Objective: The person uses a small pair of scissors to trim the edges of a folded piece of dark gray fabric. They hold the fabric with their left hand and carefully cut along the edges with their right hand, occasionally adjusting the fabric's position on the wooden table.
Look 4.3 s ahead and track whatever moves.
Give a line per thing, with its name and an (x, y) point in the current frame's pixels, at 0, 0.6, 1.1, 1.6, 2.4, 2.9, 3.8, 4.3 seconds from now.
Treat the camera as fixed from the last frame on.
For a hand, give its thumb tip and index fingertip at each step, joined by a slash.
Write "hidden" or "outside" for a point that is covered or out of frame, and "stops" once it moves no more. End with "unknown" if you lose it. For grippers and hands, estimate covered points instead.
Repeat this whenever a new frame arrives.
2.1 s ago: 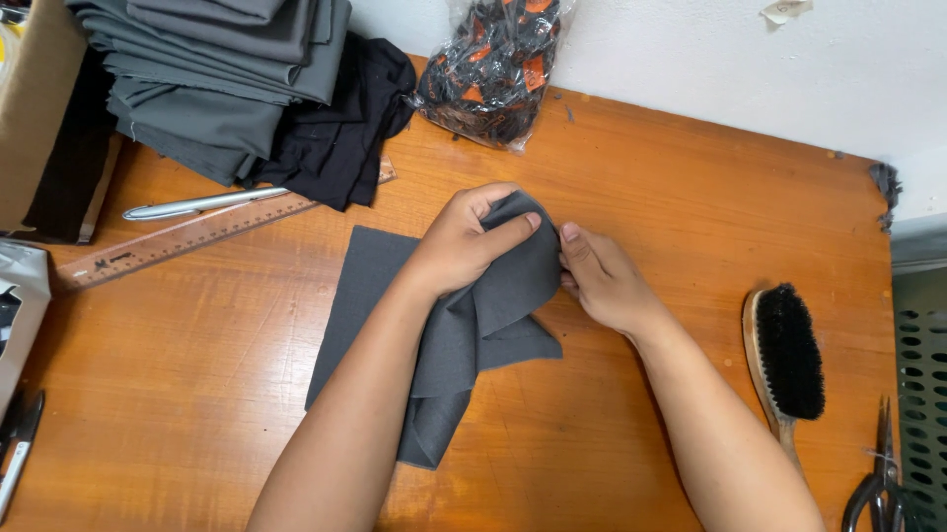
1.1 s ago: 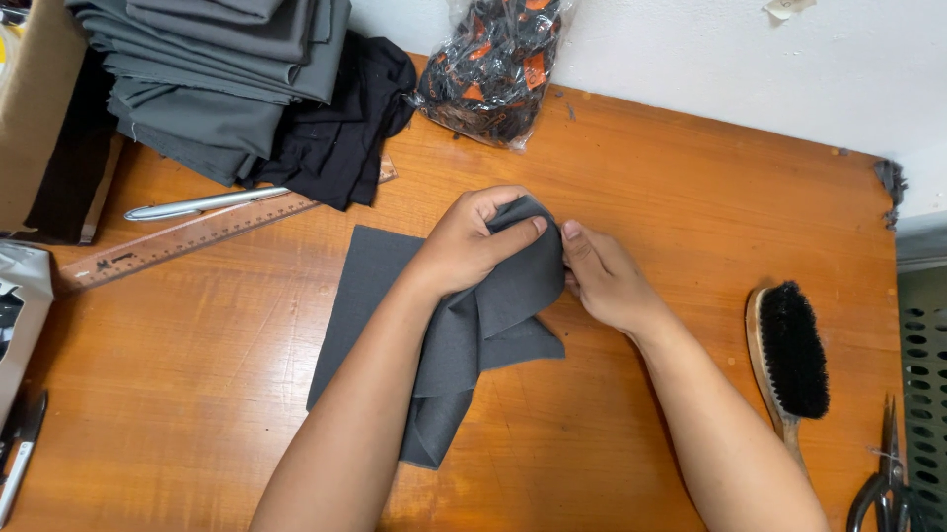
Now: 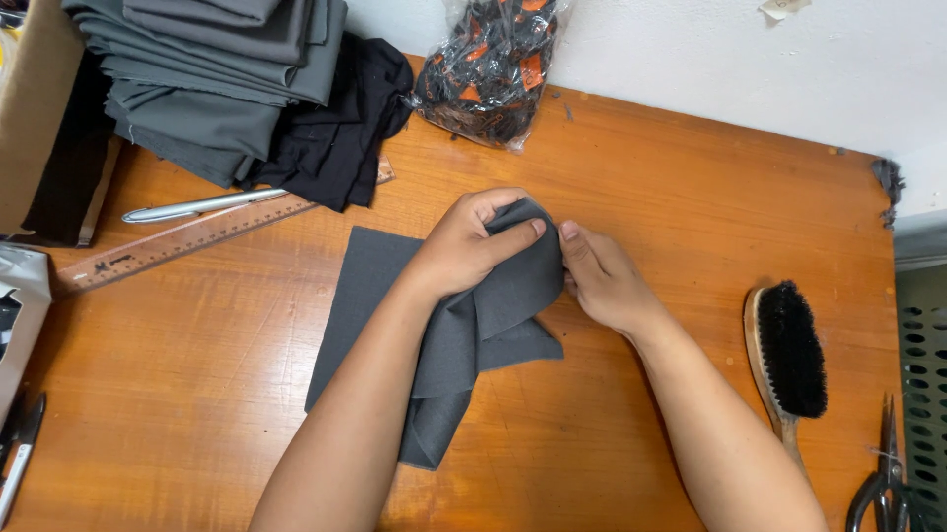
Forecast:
left hand: (538, 223)/(544, 232) (540, 226)/(544, 235) (540, 229)/(544, 238) (543, 227)/(544, 239) (534, 211)/(541, 212) (534, 224)/(538, 215) (537, 227)/(541, 218) (538, 230)/(545, 217)

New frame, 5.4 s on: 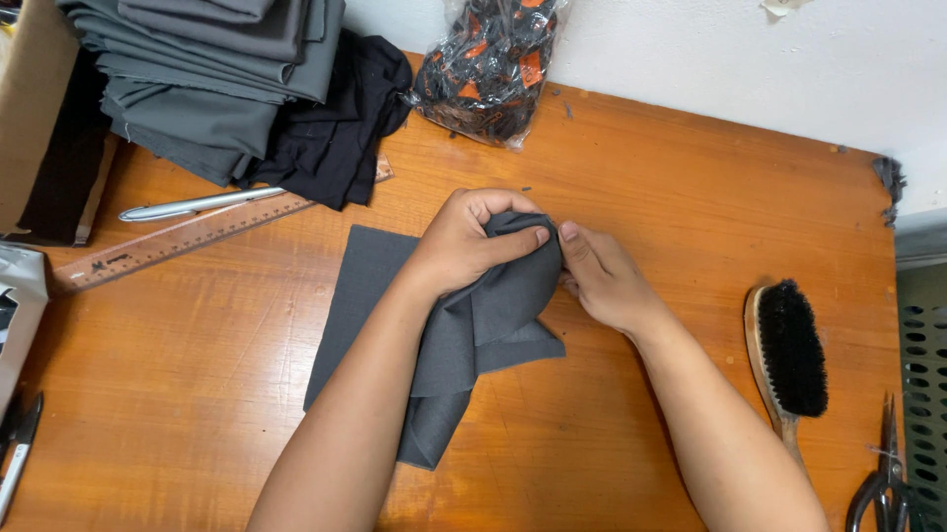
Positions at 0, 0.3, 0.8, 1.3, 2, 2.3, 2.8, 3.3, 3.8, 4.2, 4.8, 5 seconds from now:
dark gray fabric piece: (460, 327) (460, 327) (460, 328) (461, 327) (479, 332) (473, 331) (467, 330) stops
small black thread snips: hidden hidden (560, 248) (588, 244) (614, 233) (606, 237) (587, 265) (577, 281) (578, 289) (581, 295) hidden hidden
left hand: (544, 236)/(551, 223) (544, 238)/(551, 226) (545, 238)/(551, 228) (526, 222)/(544, 213) (527, 222)/(525, 226) (539, 251)/(506, 236) (533, 257)/(497, 239) (530, 251)/(491, 236) stops
right hand: (571, 220)/(556, 277) (568, 219)/(556, 273) (565, 214)/(554, 272) (603, 218)/(580, 244) (569, 276)/(618, 250) (553, 277)/(607, 258) (588, 220)/(581, 269) (565, 236)/(562, 311) (564, 244)/(561, 310) stops

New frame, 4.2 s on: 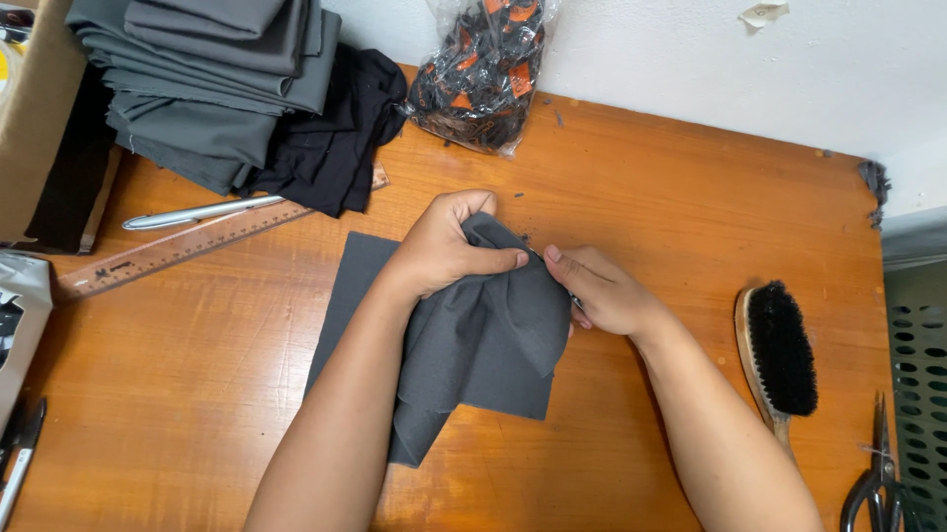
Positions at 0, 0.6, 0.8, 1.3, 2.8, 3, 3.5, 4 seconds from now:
left hand: (521, 255)/(479, 246) (522, 255)/(480, 246) (522, 255)/(481, 245) (522, 256)/(480, 247) (521, 264)/(506, 223) (520, 265)/(507, 218) (522, 267)/(512, 223) (522, 267)/(514, 222)
right hand: (550, 249)/(553, 315) (551, 245)/(552, 312) (548, 246)/(550, 314) (550, 244)/(553, 313) (562, 246)/(553, 304) (550, 241)/(553, 308) (554, 244)/(541, 298) (560, 249)/(531, 288)

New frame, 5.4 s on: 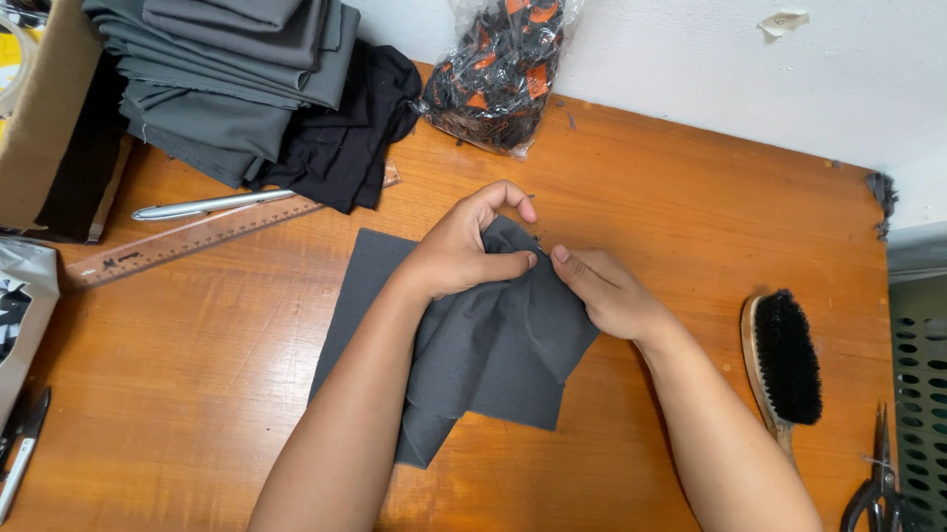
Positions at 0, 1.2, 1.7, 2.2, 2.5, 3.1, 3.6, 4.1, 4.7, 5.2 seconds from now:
left hand: (527, 262)/(534, 223) (530, 260)/(533, 218) (529, 261)/(530, 217) (531, 265)/(534, 219) (526, 251)/(528, 207) (531, 259)/(527, 202) (534, 258)/(531, 188) (532, 262)/(537, 181) stops

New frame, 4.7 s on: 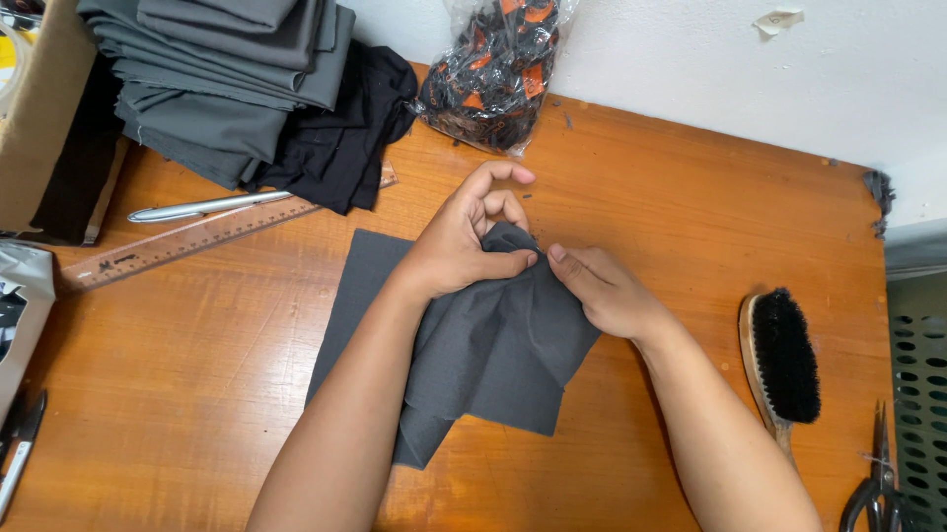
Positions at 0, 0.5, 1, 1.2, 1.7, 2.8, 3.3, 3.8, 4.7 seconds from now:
left hand: (528, 262)/(531, 177) (532, 264)/(535, 178) (531, 265)/(538, 171) (534, 266)/(540, 167) (534, 264)/(539, 163) (534, 267)/(542, 170) stops

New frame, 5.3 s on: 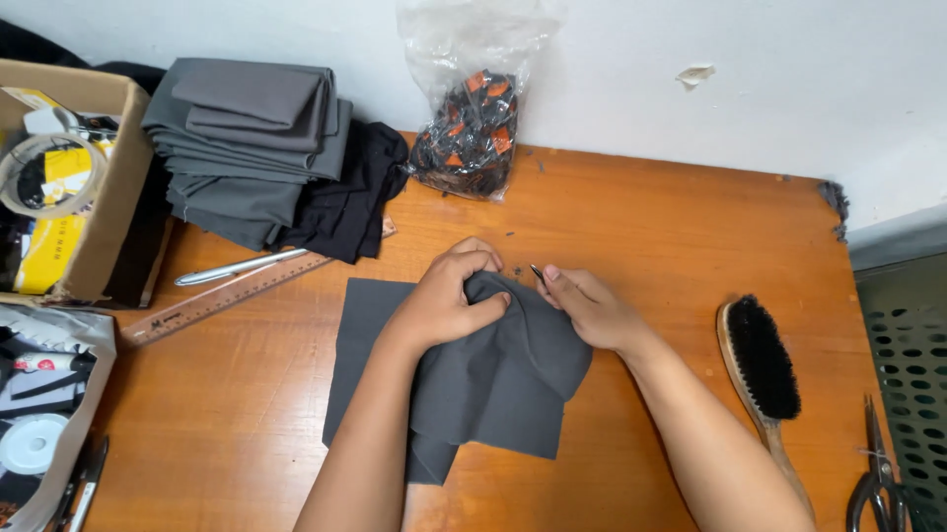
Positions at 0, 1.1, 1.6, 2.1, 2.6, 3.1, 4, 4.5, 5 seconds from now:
dark gray fabric piece: (473, 369) (469, 354) (461, 343) (466, 342) (463, 339) (463, 334) (454, 322) stops
small black thread snips: (542, 279) (567, 296) (571, 304) (554, 295) (569, 296) (550, 273) (528, 270) (519, 263) (511, 271)
left hand: (507, 295)/(498, 288) (464, 243)/(451, 237) (495, 269)/(485, 253) (497, 242)/(498, 251) (503, 276)/(492, 251) (500, 268)/(493, 253) (482, 240)/(479, 230) stops
right hand: (552, 260)/(553, 311) (531, 319)/(566, 306) (531, 315)/(569, 311) (522, 308)/(550, 306) (568, 279)/(562, 299) (565, 258)/(530, 264) (531, 247)/(504, 252) (523, 239)/(492, 267) (506, 233)/(475, 267)

